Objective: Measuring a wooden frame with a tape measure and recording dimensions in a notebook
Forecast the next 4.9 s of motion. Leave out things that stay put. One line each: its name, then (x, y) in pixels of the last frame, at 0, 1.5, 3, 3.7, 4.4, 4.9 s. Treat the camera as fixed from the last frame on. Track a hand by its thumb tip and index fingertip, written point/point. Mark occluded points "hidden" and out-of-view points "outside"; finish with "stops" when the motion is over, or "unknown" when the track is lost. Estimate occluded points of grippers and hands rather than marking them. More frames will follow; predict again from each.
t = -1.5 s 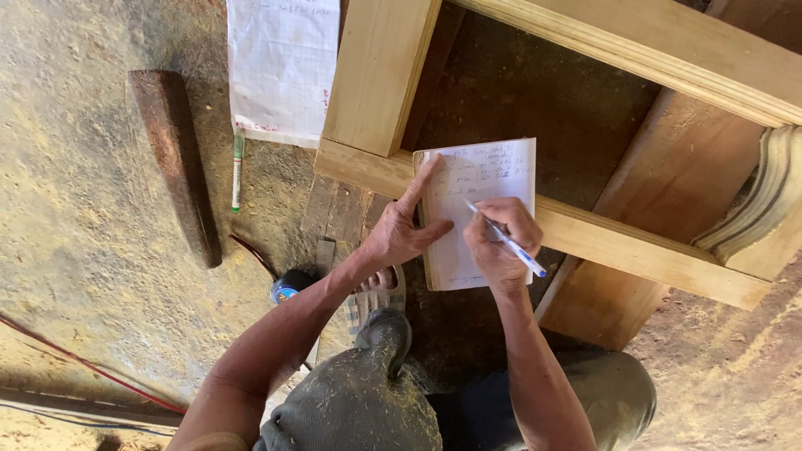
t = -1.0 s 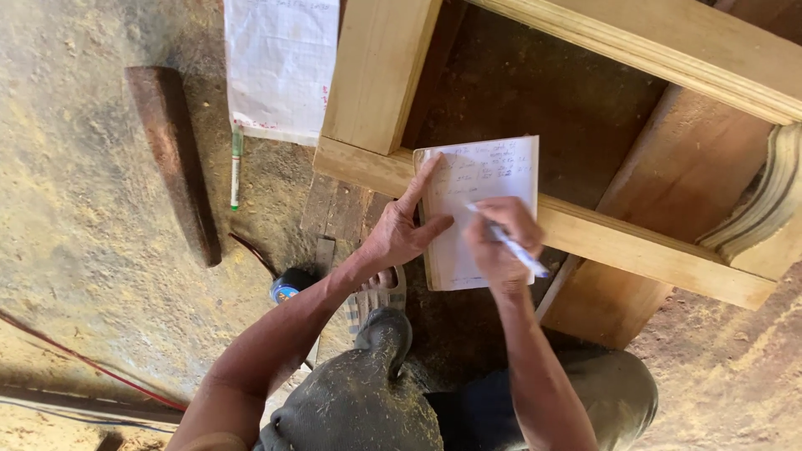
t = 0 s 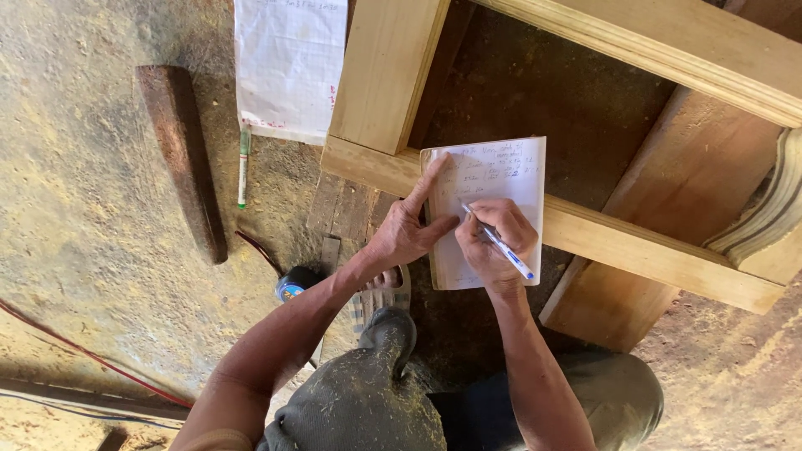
blue and white ballpoint pen: (499, 242) (514, 239) (516, 242) (524, 241) (537, 240) (537, 238)
right hand: (471, 210)/(474, 217) (485, 209)/(487, 215) (491, 210)/(492, 219) (499, 208)/(501, 216) (512, 208)/(515, 217) (507, 208)/(511, 213)

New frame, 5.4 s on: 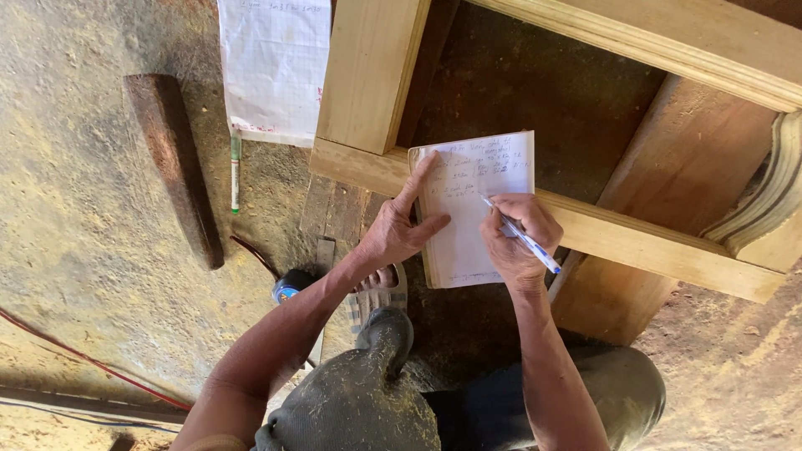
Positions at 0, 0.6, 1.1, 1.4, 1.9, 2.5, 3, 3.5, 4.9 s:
handwritten notebook: (475, 210) (475, 210) (475, 210) (475, 211) (477, 210) (475, 211) (473, 212) (479, 219) (530, 210)
blue and white ballpoint pen: (521, 234) (522, 235) (523, 235) (521, 236) (538, 233) (536, 180) (565, 164) (636, 209) (640, 310)
left hand: (448, 219)/(435, 150) (450, 218)/(437, 148) (451, 217)/(439, 150) (449, 217)/(436, 149) (449, 222)/(437, 152) (424, 217)/(395, 170) (426, 219)/(397, 172) (443, 231)/(398, 166) (424, 229)/(422, 197)
right hand: (493, 205)/(497, 212) (497, 206)/(500, 213) (499, 207)/(501, 212) (499, 206)/(501, 212) (509, 205)/(511, 206) (509, 162)/(512, 150) (532, 143)/(538, 140) (604, 203)/(624, 179) (628, 271)/(635, 278)

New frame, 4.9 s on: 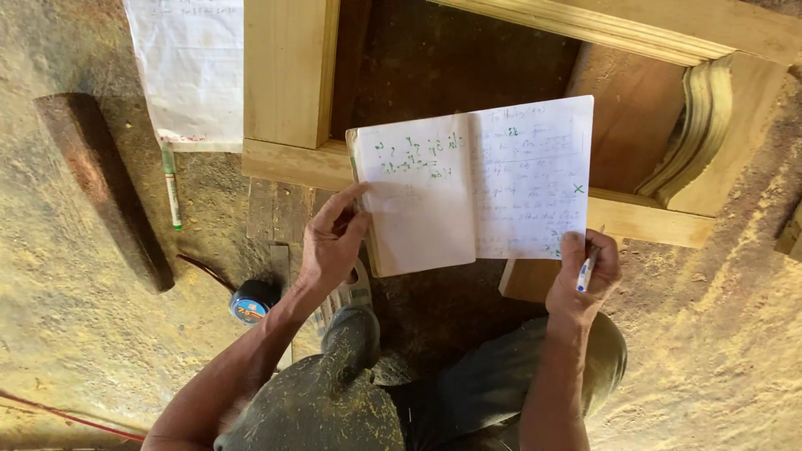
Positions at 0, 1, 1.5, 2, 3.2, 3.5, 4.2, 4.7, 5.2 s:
handwritten notebook: (471, 187) (469, 181) (468, 177) (472, 185) (416, 195) stops
blue and white ballpoint pen: (586, 269) (581, 258) (580, 259) (582, 260) (478, 220) (471, 204) stops
left hand: (369, 218)/(363, 186) (504, 252)/(519, 196) (509, 244)/(523, 184) (372, 232)/(346, 188) (387, 220)/(378, 180) (394, 217)/(381, 181) (391, 215)/(384, 171) stops
right hand: (571, 234)/(579, 240) (569, 226)/(577, 234) (567, 226)/(574, 235) (573, 229)/(579, 236) (446, 185)/(443, 168) (437, 181)/(442, 178) (443, 182)/(442, 184) (446, 184)/(446, 186) (447, 187)/(448, 187)

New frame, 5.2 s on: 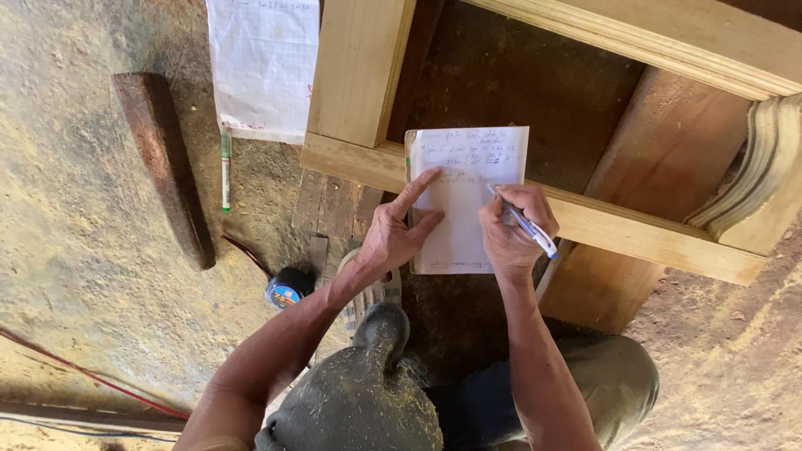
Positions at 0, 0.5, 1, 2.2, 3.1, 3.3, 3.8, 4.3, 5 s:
blue and white ballpoint pen: (521, 220) (523, 221) (537, 226) (507, 223) (488, 229) (491, 231) (481, 231) (485, 231) (487, 233)
left hand: (437, 216)/(437, 172) (438, 216)/(438, 172) (433, 225)/(427, 178) (434, 216)/(412, 167) (440, 217)/(439, 177) stops
right hand: (499, 196)/(501, 197) (501, 197)/(502, 197) (510, 196)/(513, 201) (481, 200)/(484, 199) (463, 207)/(465, 209) (465, 208)/(467, 210) (457, 207)/(458, 212) (462, 209)/(464, 213) (464, 209)/(466, 213)

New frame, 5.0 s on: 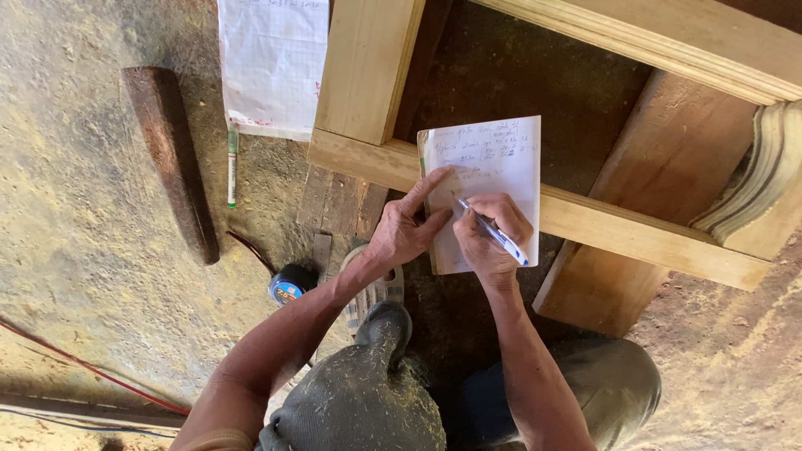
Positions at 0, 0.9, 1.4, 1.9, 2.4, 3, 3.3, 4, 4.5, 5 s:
blue and white ballpoint pen: (493, 231) (499, 230) (498, 230) (501, 228) (503, 229) (506, 230) (505, 231) (509, 229) (578, 267) (529, 216)
left hand: (445, 213)/(446, 171) (443, 213)/(435, 165) (443, 212)/(430, 160) (444, 212)/(431, 158) (443, 212)/(430, 158) (445, 212)/(432, 157) (445, 212)/(432, 157) (444, 212)/(431, 157) (360, 257)/(358, 224) (320, 297)/(295, 259)
right hand: (469, 207)/(471, 210) (475, 204)/(477, 208) (474, 206)/(478, 211) (479, 202)/(480, 208) (481, 204)/(481, 209) (484, 206)/(487, 210) (487, 205)/(488, 211) (487, 201)/(488, 204) (570, 240)/(572, 220) (500, 207)/(510, 197)

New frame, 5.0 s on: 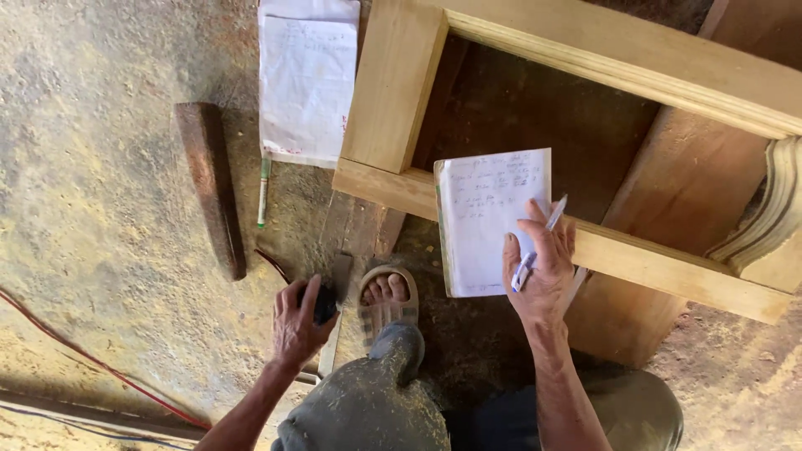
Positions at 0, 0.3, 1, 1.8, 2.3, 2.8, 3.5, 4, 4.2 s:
handwritten notebook: (496, 223) (496, 226) (561, 256) (564, 249) stops
blue and white ballpoint pen: (538, 244) (540, 240) (556, 212) (449, 265) (477, 267) (628, 176) (431, 150) (424, 155) (425, 157)
blue and black tape measure: (318, 302) (335, 306) (373, 239) (369, 277) (369, 271) (371, 280) (306, 167) (316, 139) (308, 124)
left hand: (337, 316)/(316, 278) (354, 310)/(355, 266) (411, 296)/(427, 239) (402, 285)/(423, 304) (409, 282)/(430, 290) (409, 311)/(422, 308) (308, 179)/(331, 180) (323, 158)/(347, 173) (314, 149)/(341, 163)
right hand: (510, 235)/(519, 226) (506, 223)/(515, 223) (498, 222)/(536, 208) (422, 284)/(434, 278) (453, 286)/(467, 282) (577, 158)/(608, 182) (392, 148)/(421, 161) (395, 148)/(417, 165) (396, 151)/(418, 169)

